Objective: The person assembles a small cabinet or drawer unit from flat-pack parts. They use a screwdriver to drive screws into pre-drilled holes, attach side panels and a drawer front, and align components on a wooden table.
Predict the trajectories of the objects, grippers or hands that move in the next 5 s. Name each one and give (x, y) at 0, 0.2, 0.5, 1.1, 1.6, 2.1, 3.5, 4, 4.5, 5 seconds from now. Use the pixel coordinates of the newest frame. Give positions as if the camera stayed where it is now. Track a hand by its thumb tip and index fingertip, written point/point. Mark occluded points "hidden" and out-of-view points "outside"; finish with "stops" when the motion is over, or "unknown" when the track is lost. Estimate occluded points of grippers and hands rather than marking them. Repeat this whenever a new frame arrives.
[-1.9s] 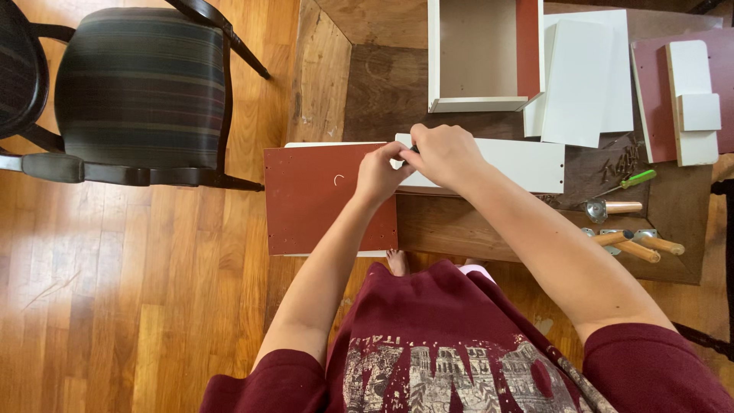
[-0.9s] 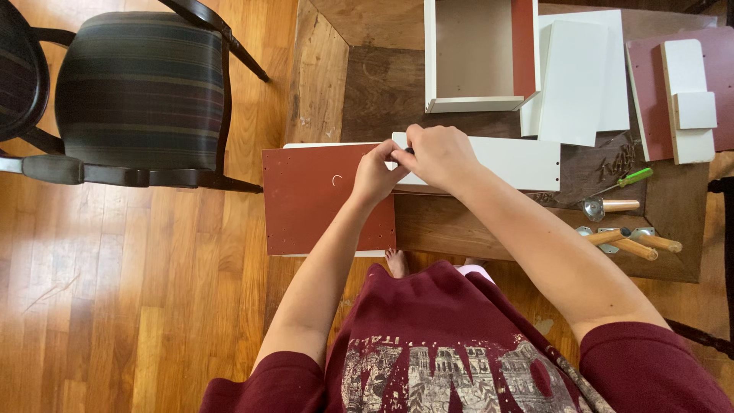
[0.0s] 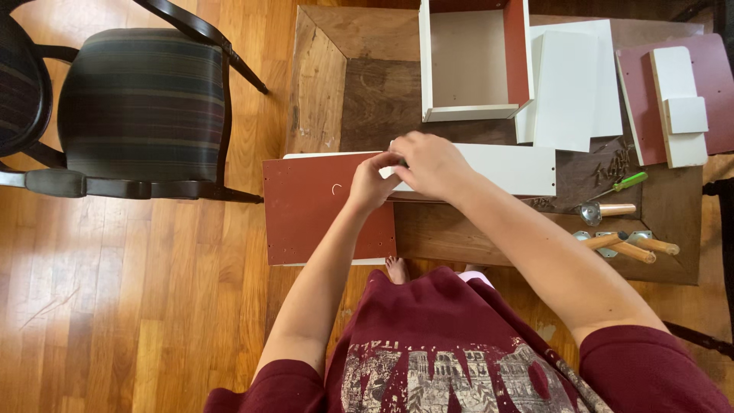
left hand: (406, 173)/(405, 159) (408, 172)/(397, 162) (405, 173)/(406, 162) (404, 173)/(401, 166) (405, 171)/(400, 164) (407, 177)/(404, 167) (391, 172)/(386, 168) (391, 172)/(386, 167) (396, 172)/(395, 167) (395, 170)/(397, 158)
right hand: (397, 169)/(397, 154) (400, 163)/(408, 159) (404, 170)/(395, 162) (397, 161)/(418, 158) (400, 161)/(414, 158) (398, 166)/(411, 154) (408, 158)/(402, 150) (409, 159)/(403, 151) (397, 163)/(392, 147) (390, 163)/(390, 147)

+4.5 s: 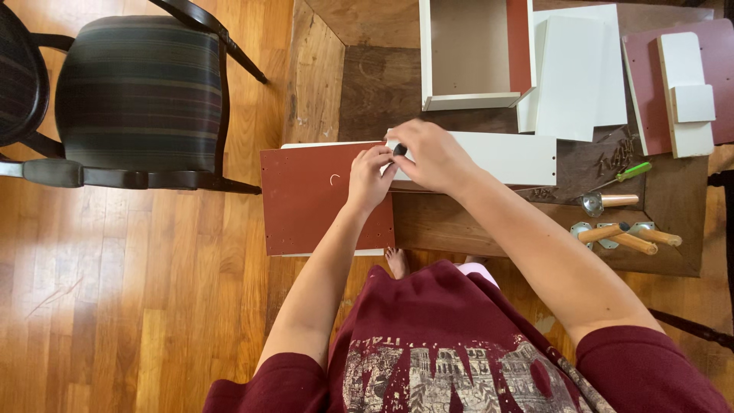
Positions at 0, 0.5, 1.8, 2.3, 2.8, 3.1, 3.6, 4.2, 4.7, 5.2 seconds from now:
black screwdriver: (399, 150) (393, 148) (563, 140) (599, 225) (565, 236) (529, 219) (490, 206) (476, 178) (348, 126) (396, 135)
narrow white and red drawer panel: (478, 157) (478, 157) (478, 157) (478, 157) (478, 157) (478, 157) (440, 166) (423, 131) (330, 91) (342, 91)
left hand: (396, 165)/(395, 160) (394, 164)/(396, 151) (476, 179)/(483, 166) (562, 195)/(567, 192) (533, 189)/(534, 180) (543, 186)/(546, 163) (448, 202)/(469, 141) (424, 174)/(451, 110) (330, 142)/(335, 143) (347, 157)/(337, 159)
right hand: (397, 157)/(392, 140) (390, 157)/(389, 141) (579, 133)/(582, 122) (609, 225)/(611, 222) (565, 244)/(554, 238) (526, 219)/(516, 214) (488, 203)/(487, 199) (492, 144)/(477, 143) (354, 161)/(346, 131) (403, 152)/(391, 142)

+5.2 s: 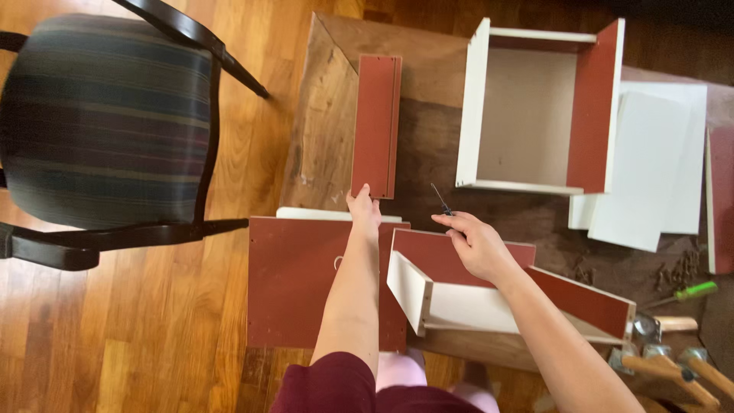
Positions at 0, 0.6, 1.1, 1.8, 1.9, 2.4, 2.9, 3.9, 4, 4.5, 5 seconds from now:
black screwdriver: (445, 208) (646, 262) (627, 272) (601, 286) (582, 289) (497, 303) (381, 290) (385, 273) (387, 275) (382, 268) (377, 277)
narrow white and red drawer panel: (376, 126) (393, 243) stops
partly assembled drawer with wooden knob: (499, 293) (522, 303) (505, 321) (534, 343) (536, 358) (477, 318) (464, 283) (448, 327) (449, 321) stops
left hand: (366, 185)/(352, 183) (409, 251)/(380, 257) (406, 261)/(385, 247) (406, 324)/(402, 258) (409, 330)/(404, 261) (354, 299)/(361, 286) (338, 301)/(348, 284) (360, 292)/(346, 262) stops
right hand: (452, 233)/(437, 215) (608, 273)/(626, 280) (594, 328)/(592, 325) (578, 296)/(586, 281) (586, 277)/(590, 262) (511, 320)/(502, 294) (392, 293)/(386, 283) (397, 277)/(389, 270) (397, 278)/(389, 272) (393, 270)/(388, 267) (393, 281)/(386, 272)

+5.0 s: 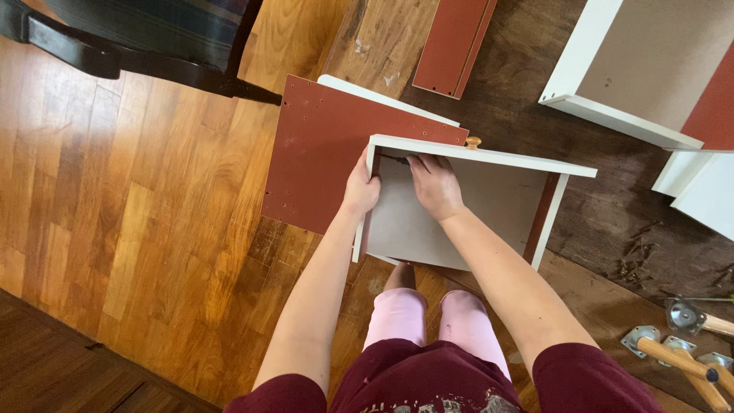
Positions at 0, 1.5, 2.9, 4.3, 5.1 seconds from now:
right hand: (415, 170)/(410, 157) (410, 168)/(411, 175) (407, 173)/(405, 163) (398, 176)/(410, 176) (405, 177)/(414, 172)

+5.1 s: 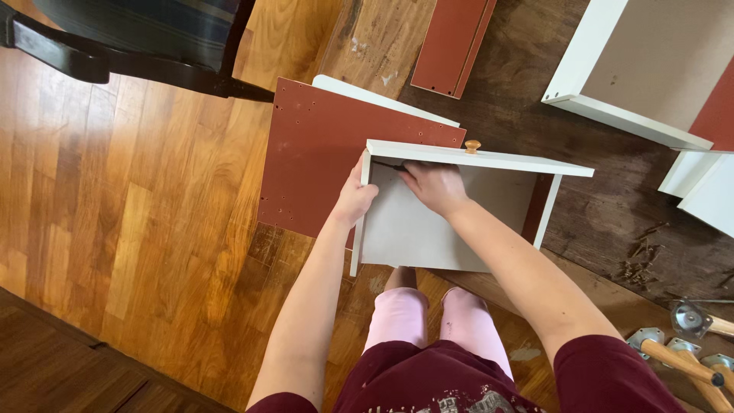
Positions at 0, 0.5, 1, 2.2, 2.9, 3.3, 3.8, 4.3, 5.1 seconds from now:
partly assembled drawer with wooden knob: (459, 206) (460, 206) (460, 206) (465, 205) (464, 199) (469, 200) (468, 199) (464, 192) (462, 193)
left hand: (371, 193)/(372, 144) (371, 192)/(370, 145) (371, 191)/(357, 150) (372, 206)/(364, 163) (369, 205)/(360, 182) (378, 210)/(356, 182) (377, 205)/(365, 179) (367, 184)/(363, 160) (367, 186)/(364, 159)
right hand: (403, 178)/(412, 171) (402, 180)/(411, 177) (405, 172)/(401, 160) (405, 176)/(402, 168) (396, 175)/(396, 166) (398, 172)/(395, 161) (397, 170)/(399, 162) (399, 166)/(401, 162) (399, 163)/(400, 159)

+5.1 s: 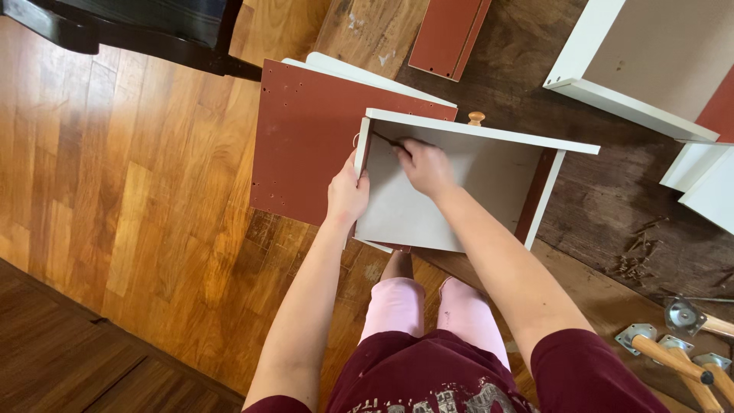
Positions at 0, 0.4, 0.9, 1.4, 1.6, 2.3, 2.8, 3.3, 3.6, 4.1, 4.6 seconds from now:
black screwdriver: (393, 142) (400, 146) (398, 140) (401, 142) (405, 139) (402, 141) (412, 153) (402, 141) stops
right hand: (397, 149)/(399, 145) (401, 143)/(398, 156) (398, 150)/(401, 160) (399, 147)/(407, 149) (404, 145)/(409, 142) (404, 146)/(407, 152) (406, 147)/(402, 156) (411, 151)/(411, 142) (407, 152)/(409, 138) (403, 150)/(402, 149) (401, 153)/(401, 146)

